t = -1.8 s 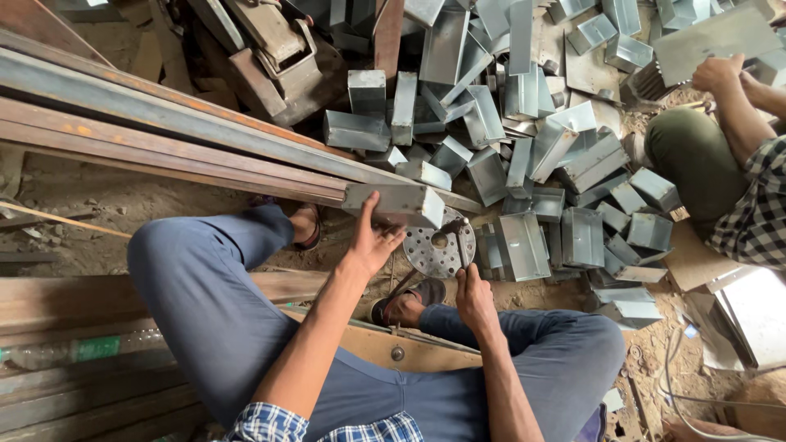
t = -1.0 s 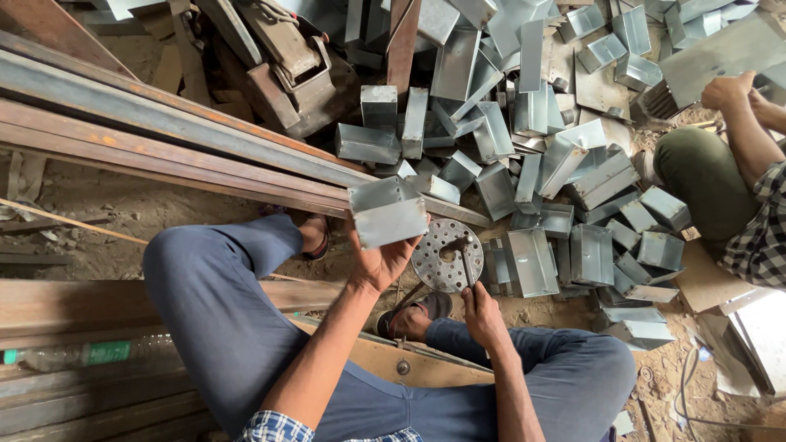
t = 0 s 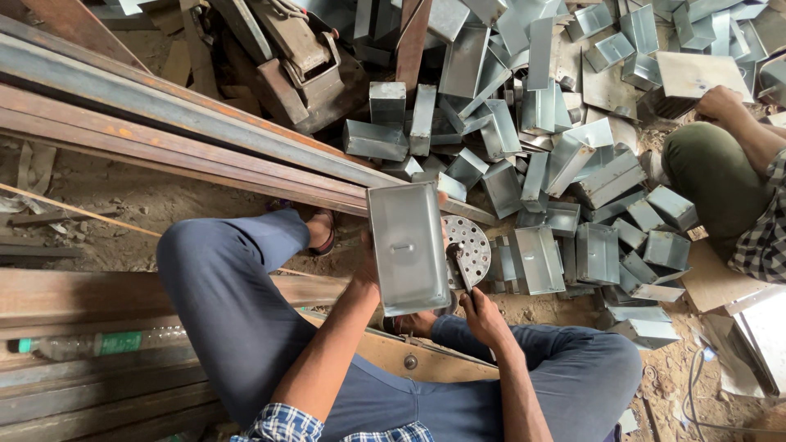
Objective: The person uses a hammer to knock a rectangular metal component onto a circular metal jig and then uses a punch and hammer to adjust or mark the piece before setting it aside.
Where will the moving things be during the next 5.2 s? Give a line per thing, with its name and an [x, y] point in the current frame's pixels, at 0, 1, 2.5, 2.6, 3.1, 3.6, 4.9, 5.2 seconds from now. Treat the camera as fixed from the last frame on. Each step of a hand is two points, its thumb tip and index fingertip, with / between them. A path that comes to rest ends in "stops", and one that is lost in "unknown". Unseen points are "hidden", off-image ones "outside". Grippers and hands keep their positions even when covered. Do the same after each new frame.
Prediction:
open rectangular sheet-metal box: [408, 248] [395, 248] [440, 212] [441, 211] [441, 211] [437, 215] [461, 235] [460, 236]
ball-peen hammer: [462, 270] [467, 270] [506, 250] [523, 253] [483, 255] [481, 256] [474, 256] [464, 254]
left hand: [360, 233]/[435, 207] [376, 215]/[442, 220] [451, 241]/[420, 189] [452, 241]/[420, 189] [451, 241]/[418, 189] [449, 244]/[415, 191] [445, 265]/[431, 215] [443, 269]/[430, 216]
right hand: [463, 297]/[467, 298] [468, 296]/[474, 296] [503, 284]/[513, 254] [512, 286]/[523, 260] [486, 295]/[488, 266] [482, 287]/[487, 260] [477, 287]/[478, 257] [474, 280]/[474, 251]

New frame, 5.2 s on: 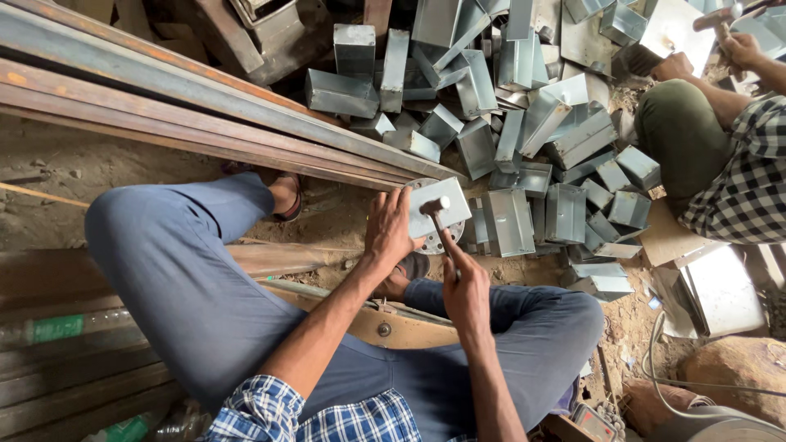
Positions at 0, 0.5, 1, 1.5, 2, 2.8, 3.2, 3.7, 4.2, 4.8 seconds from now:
open rectangular sheet-metal box: [436, 206] [432, 205] [404, 186] [408, 164] [416, 169] [511, 221] [521, 213] [526, 216] [522, 210] [515, 217]
ball-peen hammer: [441, 226] [454, 223] [451, 231] [437, 234] [438, 238] [435, 253] stops
left hand: [418, 241]/[405, 186] [423, 239]/[406, 185] [408, 215]/[379, 173] [378, 168]/[411, 169] [381, 169]/[423, 178] [441, 244]/[425, 194] [428, 255]/[411, 208] stops
right hand: [451, 254]/[452, 224] [453, 252]/[461, 224] [461, 252]/[467, 237] [444, 262]/[452, 242] [437, 263]/[449, 244] [497, 245]/[531, 234] [524, 246]/[560, 203] [539, 231]/[576, 198] [561, 228]/[563, 220] [565, 215]/[565, 201]

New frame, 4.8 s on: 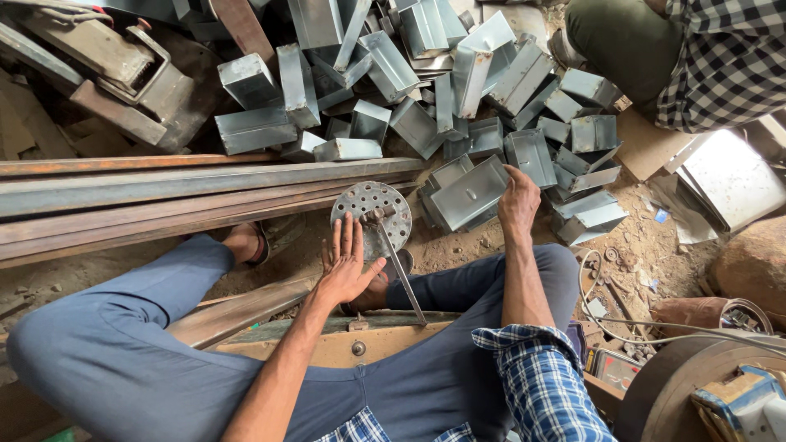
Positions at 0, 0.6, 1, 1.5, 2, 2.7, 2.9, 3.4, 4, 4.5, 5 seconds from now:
open rectangular sheet-metal box: [594, 133] [594, 133] [594, 133] [594, 133] [594, 133] [605, 125] [598, 131] [535, 114] [322, 223] [295, 242] [322, 230]
left hand: [383, 263]/[354, 222] [382, 263]/[354, 223] [383, 263]/[355, 222] [383, 263]/[355, 223] [382, 276]/[355, 221] [371, 275]/[358, 220] [370, 277]/[355, 223] [366, 264]/[358, 211] [285, 202]/[342, 194] [251, 226]/[320, 209] [294, 225]/[333, 210]
right hand: [510, 178]/[506, 163] [506, 178]/[503, 166] [507, 175]/[504, 164] [505, 179]/[504, 168] [549, 165]/[554, 162] [574, 138]/[620, 121] [580, 136]/[610, 130] [514, 140]/[537, 128] [357, 293]/[361, 254] [398, 262]/[411, 231] [399, 259]/[409, 229]

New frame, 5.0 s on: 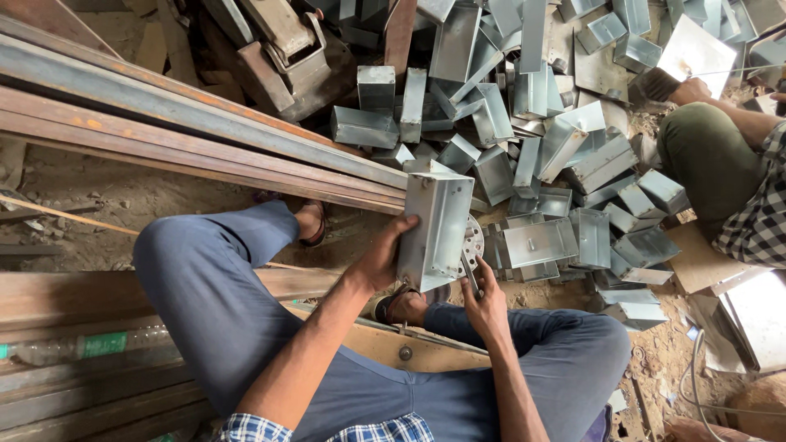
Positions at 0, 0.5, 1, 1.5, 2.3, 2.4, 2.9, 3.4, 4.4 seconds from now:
ball-peen hammer: [469, 273] [476, 256] [479, 231] [459, 227] [500, 195] [491, 202] [487, 228] [474, 231] [530, 224]
open rectangular sheet-metal box: [435, 230] [431, 239] [423, 243] [422, 243] [419, 242] [419, 242] [413, 228] [395, 199] [427, 202]
left hand: [413, 218]/[437, 216] [437, 232]/[429, 205] [429, 237]/[414, 223] [430, 238]/[419, 222] [428, 235]/[420, 223] [428, 234]/[420, 221] [424, 213]/[443, 226] [434, 226]/[386, 177] [441, 236]/[410, 178]
right hand: [466, 281]/[481, 258] [467, 277]/[481, 249] [483, 273]/[490, 234] [464, 263]/[466, 228] [492, 245]/[502, 207] [483, 244]/[500, 211] [483, 269]/[490, 230] [474, 265]/[483, 232] [518, 282]/[538, 245]

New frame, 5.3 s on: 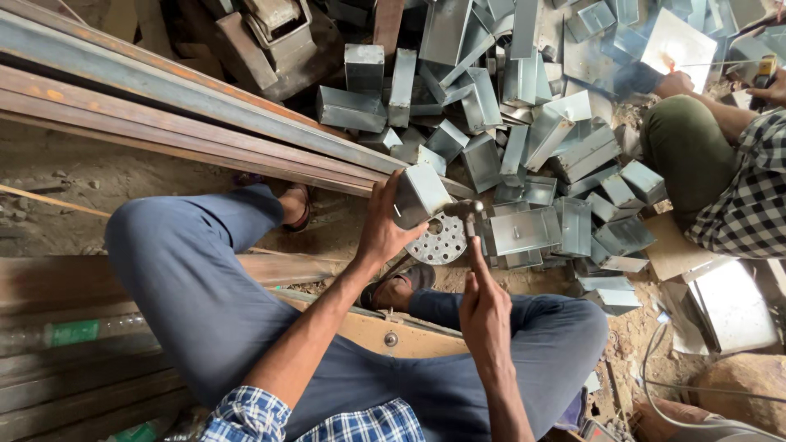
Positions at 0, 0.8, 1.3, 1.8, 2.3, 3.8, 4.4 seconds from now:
ball-peen hammer: [470, 227] [543, 206] [527, 202] [542, 189] [514, 180] [521, 155] [502, 232]
left hand: [427, 228]/[398, 170] [424, 236]/[400, 175] [423, 240]/[404, 178] [424, 240]/[403, 176] [424, 238]/[403, 176] [426, 241]/[409, 180] [425, 238]/[409, 187]
right hand: [471, 272]/[480, 238] [529, 260]/[553, 226] [514, 255]/[532, 220] [521, 241]/[547, 206] [500, 231]/[522, 196] [508, 215]/[533, 172] [486, 269]/[510, 242]

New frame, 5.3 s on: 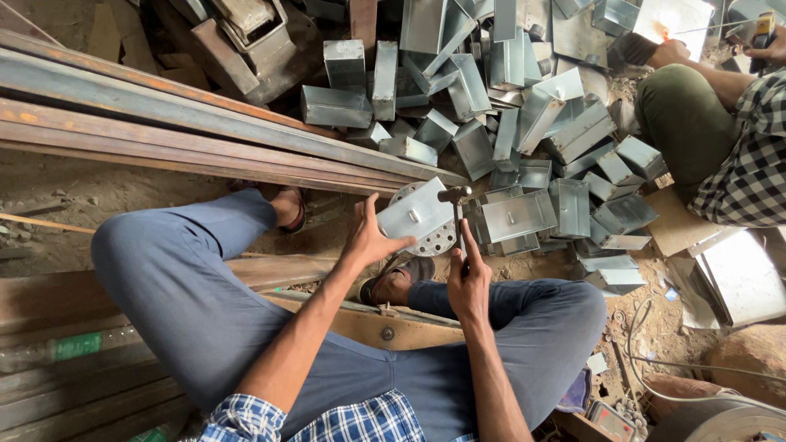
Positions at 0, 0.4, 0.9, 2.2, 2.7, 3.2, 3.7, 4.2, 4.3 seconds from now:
ball-peen hammer: [457, 216] [453, 212] [447, 215] [444, 219] [440, 222] [437, 223] [433, 224] [450, 222] [477, 216]
open rectangular sheet-metal box: [415, 212] [430, 202] [434, 203] [430, 205] stops
left hand: [412, 244]/[373, 193] [414, 236]/[397, 188] [419, 238]/[406, 188] [418, 240]/[399, 191] stops
right hand: [457, 250]/[468, 219] [460, 251]/[465, 221] [452, 254]/[467, 221] [445, 254]/[456, 247] [443, 253]/[451, 244] [440, 256]/[448, 246] [438, 257]/[447, 243] [453, 252]/[453, 250] [470, 251]/[471, 244]

